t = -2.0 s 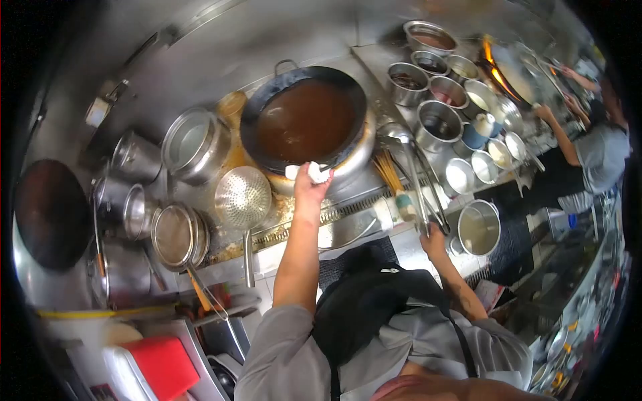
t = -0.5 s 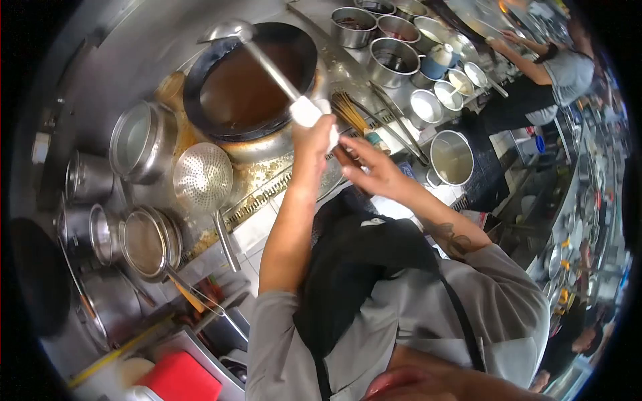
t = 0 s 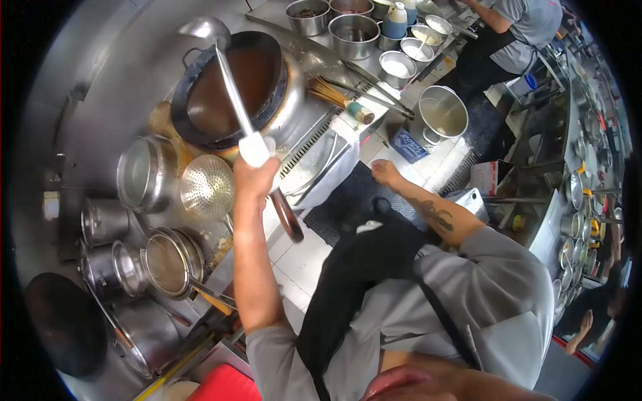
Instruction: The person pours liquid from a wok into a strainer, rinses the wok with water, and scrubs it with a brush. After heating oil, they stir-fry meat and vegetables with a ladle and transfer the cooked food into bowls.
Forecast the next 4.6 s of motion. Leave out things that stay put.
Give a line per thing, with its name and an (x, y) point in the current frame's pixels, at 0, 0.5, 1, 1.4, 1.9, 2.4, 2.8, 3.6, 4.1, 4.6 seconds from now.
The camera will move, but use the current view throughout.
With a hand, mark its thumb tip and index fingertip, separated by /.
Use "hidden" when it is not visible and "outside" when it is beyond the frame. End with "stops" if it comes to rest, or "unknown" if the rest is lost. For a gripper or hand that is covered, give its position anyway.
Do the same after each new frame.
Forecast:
long steel ladle with wooden grip: (239, 108) (252, 152) (261, 141) (317, 117) (356, 105) (359, 95) (357, 96) (281, 136) (226, 131) (276, 38)
small white folded cloth: (257, 152) (266, 198) (274, 196) (301, 182) (325, 164) (315, 185) (305, 216) (286, 229) (279, 224) (262, 156)
left hand: (276, 160)/(270, 147) (286, 203)/(286, 196) (294, 202)/(288, 193) (303, 198)/(289, 177) (310, 176)/(303, 157) (298, 196)/(293, 178) (327, 229)/(314, 195) (296, 244)/(272, 221) (293, 232)/(264, 211) (234, 155)/(252, 142)
right hand: (371, 173)/(369, 166) (357, 146)/(351, 147) (355, 156)/(354, 162) (320, 146)/(309, 158) (343, 86)/(347, 107) (355, 61)/(361, 79) (346, 58)/(358, 76) (260, 101)/(273, 118) (235, 163)/(241, 158) (300, 72)/(301, 67)

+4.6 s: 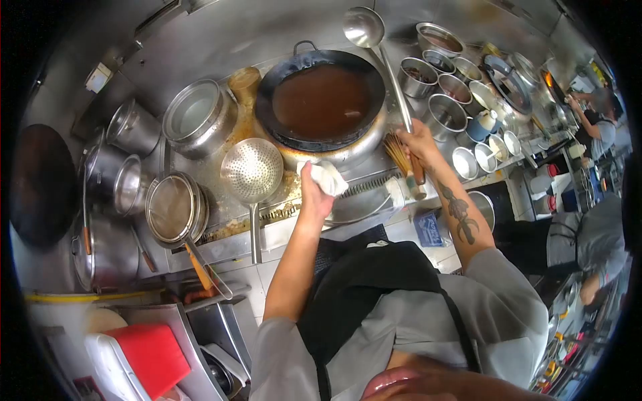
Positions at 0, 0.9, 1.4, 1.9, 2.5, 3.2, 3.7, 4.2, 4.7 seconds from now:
black wok with loop handles: (320, 100) (319, 100) (318, 99) (317, 101) (257, 117) (197, 155) (188, 159) (183, 158) (178, 154)
long steel ladle with wooden grip: (397, 90) (370, 42) (350, 37) (344, 30) (264, 34) (173, 88) (158, 97) (151, 99) (144, 97)
small white folded cloth: (327, 178) (330, 144) (331, 143) (324, 148) (263, 176) (205, 216) (198, 218) (192, 219) (189, 217)
left hand: (305, 163)/(326, 161) (338, 133)/(337, 136) (337, 135)/(338, 136) (331, 140)/(331, 140) (266, 166)/(268, 165) (204, 206)/(206, 207) (197, 209)/(198, 211) (189, 208)/(191, 209) (186, 207)/(188, 207)
right hand: (398, 131)/(401, 126) (390, 58)/(390, 55) (374, 43)/(374, 42) (373, 31)/(371, 32) (303, 30)/(298, 27) (196, 76)/(197, 74) (177, 87)/(178, 80) (169, 86)/(169, 78) (163, 83)/(164, 79)

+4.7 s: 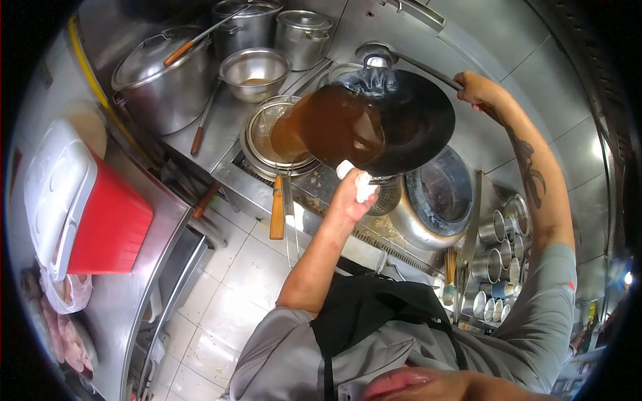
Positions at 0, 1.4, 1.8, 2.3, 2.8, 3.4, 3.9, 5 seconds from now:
black wok with loop handles: (378, 122) (375, 94) (405, 138) (445, 188) stops
long steel ladle with wooden grip: (433, 72) (400, 30) (472, 103) (483, 228) (501, 218) (428, 120) (413, 119) (526, 191)
small white folded cloth: (356, 179) (356, 176) (394, 198) (445, 234) (443, 226) (369, 258) (375, 250) (374, 254)
left hand: (364, 170)/(366, 173) (358, 165)/(366, 164) (401, 192)/(402, 196) (452, 231)/(452, 234) (451, 219)/(447, 225) (374, 267)/(360, 247) (372, 256)/(370, 238) (382, 301)/(376, 293)
right hand: (463, 96)/(460, 90) (438, 44)/(434, 38) (494, 130)/(492, 125) (465, 269)/(465, 267) (486, 253)/(486, 249) (422, 137)/(421, 140) (424, 121)/(421, 122) (514, 224)/(516, 215)

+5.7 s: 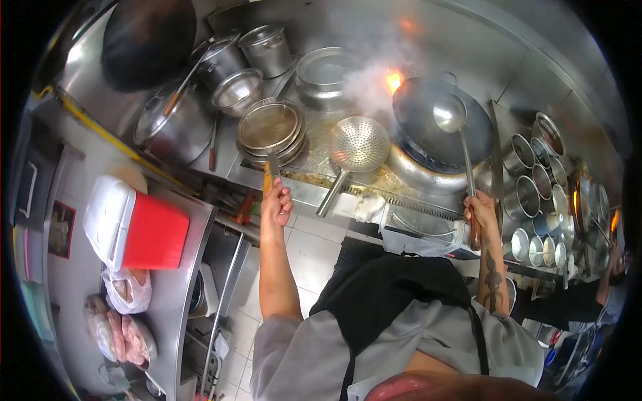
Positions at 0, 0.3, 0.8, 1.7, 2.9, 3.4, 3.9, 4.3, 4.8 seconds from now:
long steel ladle with wooden grip: (466, 165) (477, 167) (491, 170) (386, 62) (448, 98) (496, 125) (509, 213) (496, 216) (490, 222)
fine mesh strainer with wire handle: (268, 126) (294, 59) (350, 69) (270, 127) stops
left hand: (279, 185)/(281, 178) (296, 157)/(295, 144) (341, 134)/(339, 124) (276, 194)/(292, 189) (327, 270)/(328, 274) (361, 262)/(358, 273) (425, 268)/(419, 262) (462, 266)/(467, 252) (454, 272)/(459, 257)
right hand: (468, 199)/(468, 198) (474, 206)/(473, 200) (491, 212)/(490, 203) (393, 83)/(394, 88) (463, 107)/(451, 107) (499, 153)/(497, 153) (501, 240)/(505, 232) (485, 247)/(492, 240) (467, 234)/(478, 225)

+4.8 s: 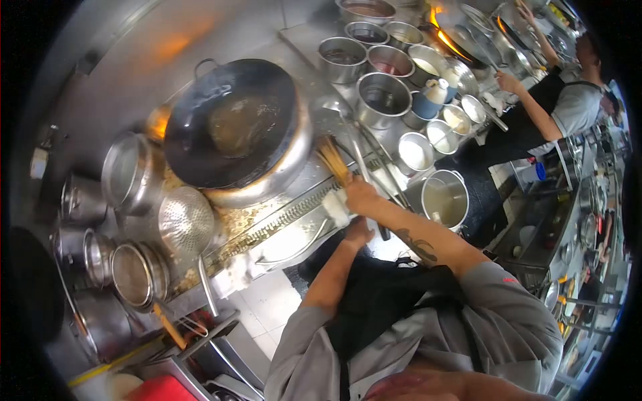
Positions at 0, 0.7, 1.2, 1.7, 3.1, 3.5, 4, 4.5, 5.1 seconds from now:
small white folded cloth: (239, 271) (237, 267) (241, 317) (240, 350) (244, 350) (240, 345) (245, 348) (244, 340) (252, 344)
bamboo wok brush: (339, 168) (302, 119) (194, 140) (192, 109) (220, 114) (250, 94) (200, 133) (259, 112) (204, 171)
left hand: (372, 231)/(365, 212) (245, 276)/(223, 266) (244, 323)/(236, 310) (238, 353)/(233, 340) (248, 348)/(238, 342) (243, 344)/(234, 336) (247, 348)/(237, 340) (248, 341)/(237, 331) (243, 347)/(245, 336)
right hand: (346, 201)/(350, 179) (327, 155)/(329, 133) (212, 150)/(215, 141) (204, 121)/(208, 118) (229, 119)/(233, 112) (255, 101)/(260, 92) (207, 140)/(217, 136) (272, 113)/(273, 104) (224, 174)/(225, 162)

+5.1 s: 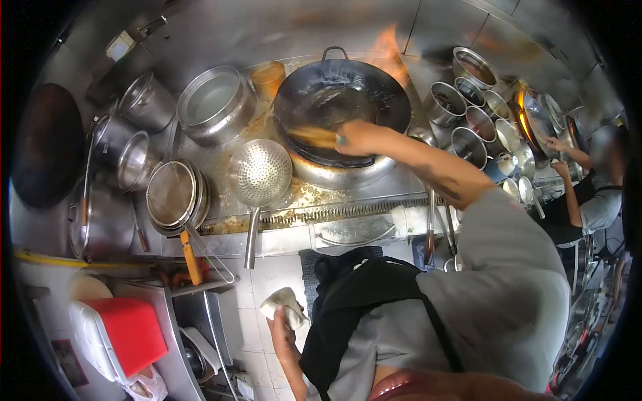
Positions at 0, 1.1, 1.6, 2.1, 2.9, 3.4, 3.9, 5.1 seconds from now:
black wok with loop handles: (342, 112) (342, 112) (339, 112) (344, 114) (330, 131) (330, 131) (349, 117) (328, 122)
small white folded cloth: (284, 307) (303, 271) (352, 167) (344, 174) (307, 197) (306, 196) (338, 170) (315, 199)
bamboo wok brush: (321, 137) (375, 129) (439, 159) (444, 197) (382, 153) (334, 162) (365, 103) (447, 148)
left hand: (278, 305)/(279, 296) (272, 266)/(299, 254) (338, 151)/(359, 152) (359, 180)/(353, 171) (317, 190)/(314, 189) (320, 195)/(314, 188) (353, 172)/(339, 162) (323, 191)/(316, 174)
right hand: (342, 149)/(344, 140) (389, 138)/(393, 133) (434, 185)/(437, 176) (441, 212)/(432, 213) (392, 177)/(383, 171) (348, 190)/(345, 178) (373, 120)/(366, 123) (440, 177)/(441, 163)

